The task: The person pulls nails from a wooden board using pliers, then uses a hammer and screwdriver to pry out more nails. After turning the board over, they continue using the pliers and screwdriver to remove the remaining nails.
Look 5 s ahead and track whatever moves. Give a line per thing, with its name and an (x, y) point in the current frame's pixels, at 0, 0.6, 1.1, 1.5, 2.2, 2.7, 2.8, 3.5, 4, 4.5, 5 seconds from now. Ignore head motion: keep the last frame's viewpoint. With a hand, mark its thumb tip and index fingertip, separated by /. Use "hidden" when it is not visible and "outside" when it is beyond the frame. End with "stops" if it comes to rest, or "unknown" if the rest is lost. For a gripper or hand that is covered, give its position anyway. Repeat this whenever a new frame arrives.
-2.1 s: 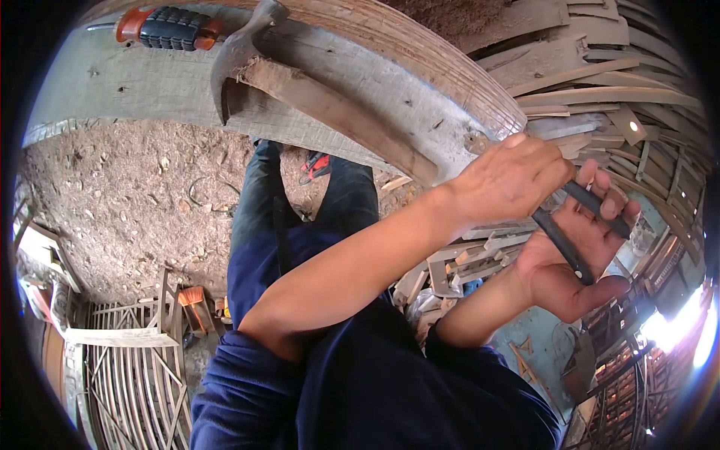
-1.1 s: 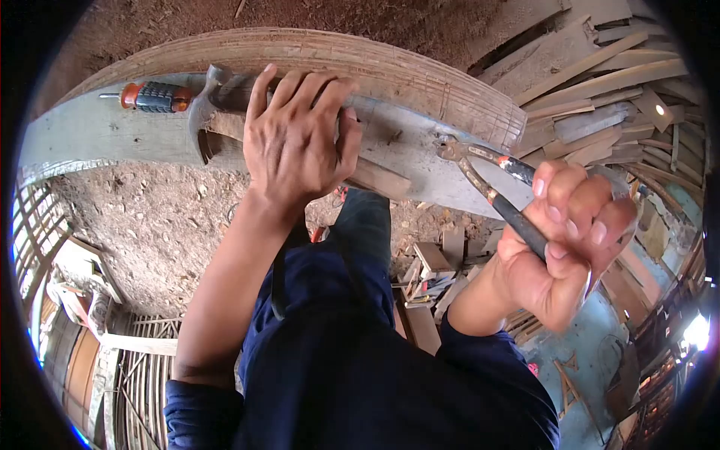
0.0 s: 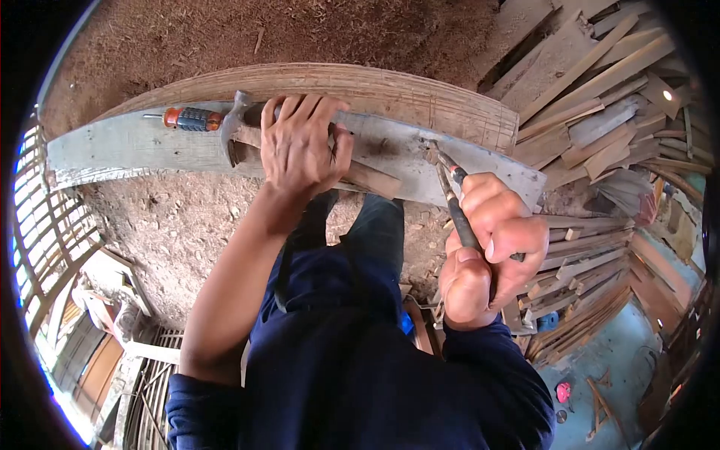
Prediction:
black-handled pincer pliers: (457, 191) (442, 176) (424, 178) (437, 166) (417, 162) (463, 161) (465, 156) (463, 164) (449, 163) (464, 187) (469, 179)
left hand: (337, 130)/(340, 109) (337, 129)/(334, 109) (337, 128)/(335, 107) (339, 128)/(334, 108) (341, 129)/(333, 107) (337, 132)/(337, 104) (340, 133)/(337, 105) (344, 131)/(334, 106) (351, 139)/(339, 100) (488, 208)/(504, 153) (505, 191)/(505, 167)
right hand: (465, 247)/(490, 246) (451, 241)/(511, 101) (441, 244)/(484, 177) (464, 211)/(517, 112) (451, 199)/(479, 137) (523, 195)/(551, 152) (523, 192)/(556, 144) (502, 207)/(557, 143) (471, 208)/(543, 133) (466, 203)/(522, 162) (412, 236)/(410, 131)

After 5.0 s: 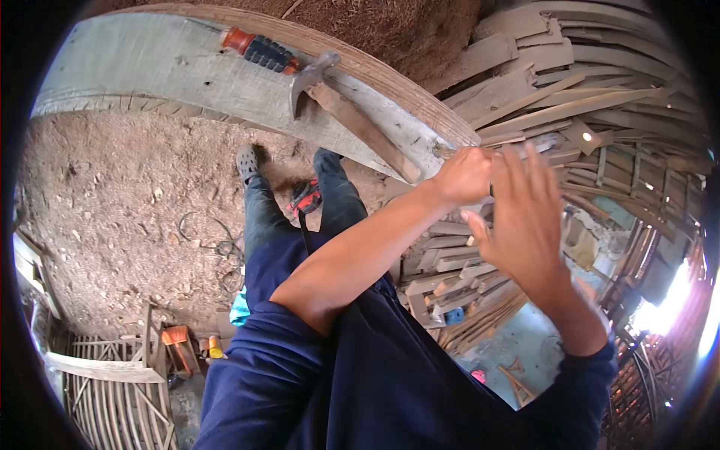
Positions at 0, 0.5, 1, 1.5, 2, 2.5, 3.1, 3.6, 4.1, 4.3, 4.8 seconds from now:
black-handled pincer pliers: (478, 177) (491, 174) (482, 173) (482, 172) (488, 174) (490, 176) (491, 177) (491, 168) (491, 169) (491, 172) (497, 178)
left hand: (503, 187)/(503, 173) (508, 181)/(511, 174) (488, 184)/(497, 175) (497, 188)/(507, 144) (504, 181)/(510, 165) (507, 180)/(504, 178) (506, 187)/(520, 157) (503, 182)/(516, 136) (500, 192)/(510, 144) (506, 196)/(510, 153) (504, 178)/(504, 165)
right hand: (486, 201)/(517, 147) (518, 200)/(524, 185) (502, 204)/(516, 181) (497, 198)/(511, 194) (517, 203)/(519, 204) (519, 203)/(508, 196) (521, 201)/(519, 183) (524, 174)/(519, 161) (507, 178)/(504, 162) (501, 181)/(498, 166) (534, 214)/(560, 164)

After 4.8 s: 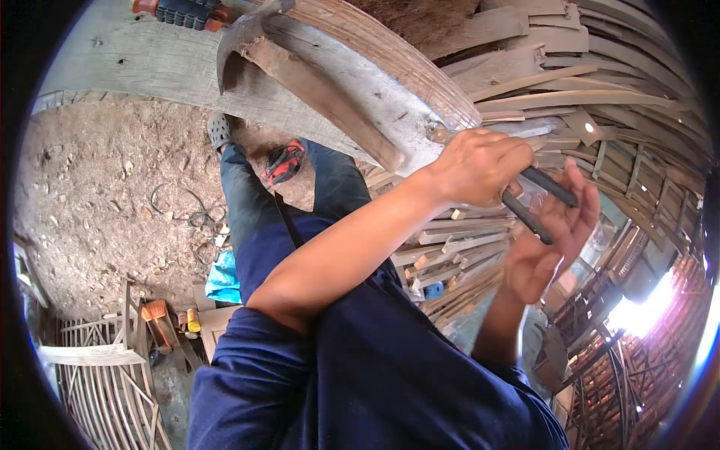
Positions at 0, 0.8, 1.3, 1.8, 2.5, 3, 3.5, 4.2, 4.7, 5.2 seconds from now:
black-handled pincer pliers: (505, 180) (512, 164) (526, 141) (543, 135) (573, 160) (508, 52) (550, 88) (517, 185) (516, 198) (526, 185)
long grey wooden board: (270, 90) (270, 90) (270, 90) (270, 90) (261, 84) (251, 107) (231, 114) (252, 85) stops
left hand: (513, 180)/(518, 165) (518, 165)/(520, 145) (390, 117)/(403, 73) (398, 120)/(407, 73) (410, 139)/(411, 93) (391, 112)/(391, 81) (382, 106)/(390, 81) (388, 104)/(412, 84) (394, 105)/(411, 86) (403, 105)/(420, 87)
right hand: (556, 257)/(594, 184) (603, 186)/(577, 186) (592, 164)/(572, 162) (570, 112)/(562, 130) (580, 140)/(573, 148) (515, 8)/(512, 20) (548, 78)/(543, 60) (557, 212)/(534, 189) (540, 233)/(532, 208) (549, 220)/(540, 191)

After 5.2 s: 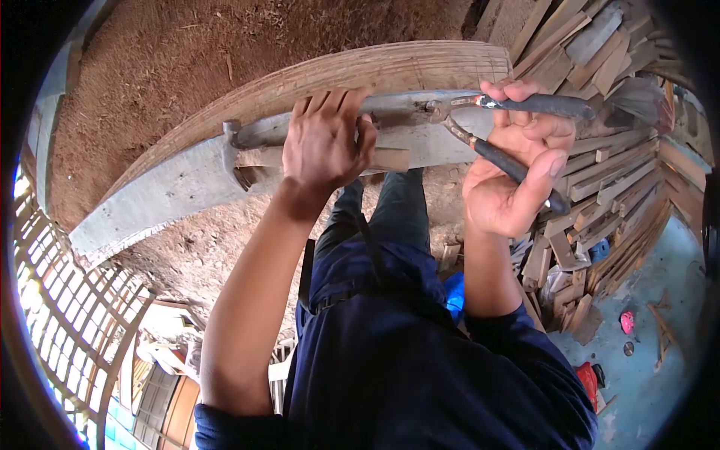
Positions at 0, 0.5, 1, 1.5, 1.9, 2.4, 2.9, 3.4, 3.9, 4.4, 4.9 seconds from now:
black-handled pincer pliers: (497, 128) (468, 127) (457, 126) (448, 125) (482, 121) (501, 153) (528, 73) (445, 63) hidden hidden hidden
left hand: (364, 118)/(370, 91) (364, 119)/(360, 97) (363, 119)/(357, 97) (361, 119)/(359, 93) (362, 121)/(359, 93) (362, 121)/(363, 92) (363, 126)/(341, 93) (387, 309)/(375, 316) (358, 306)/(353, 306) (366, 285)/(364, 281) (371, 260)/(359, 267)
right hand: (565, 159)/(531, 122) (513, 153)/(496, 118) (496, 156)/(500, 121) (464, 157)/(476, 120) (525, 162)/(540, 121) (485, 163)/(479, 156) (501, 76)/(502, 46) (452, 67)/(436, 46) (406, 259)/(391, 249) (316, 250)/(305, 236) (282, 225)/(285, 217)

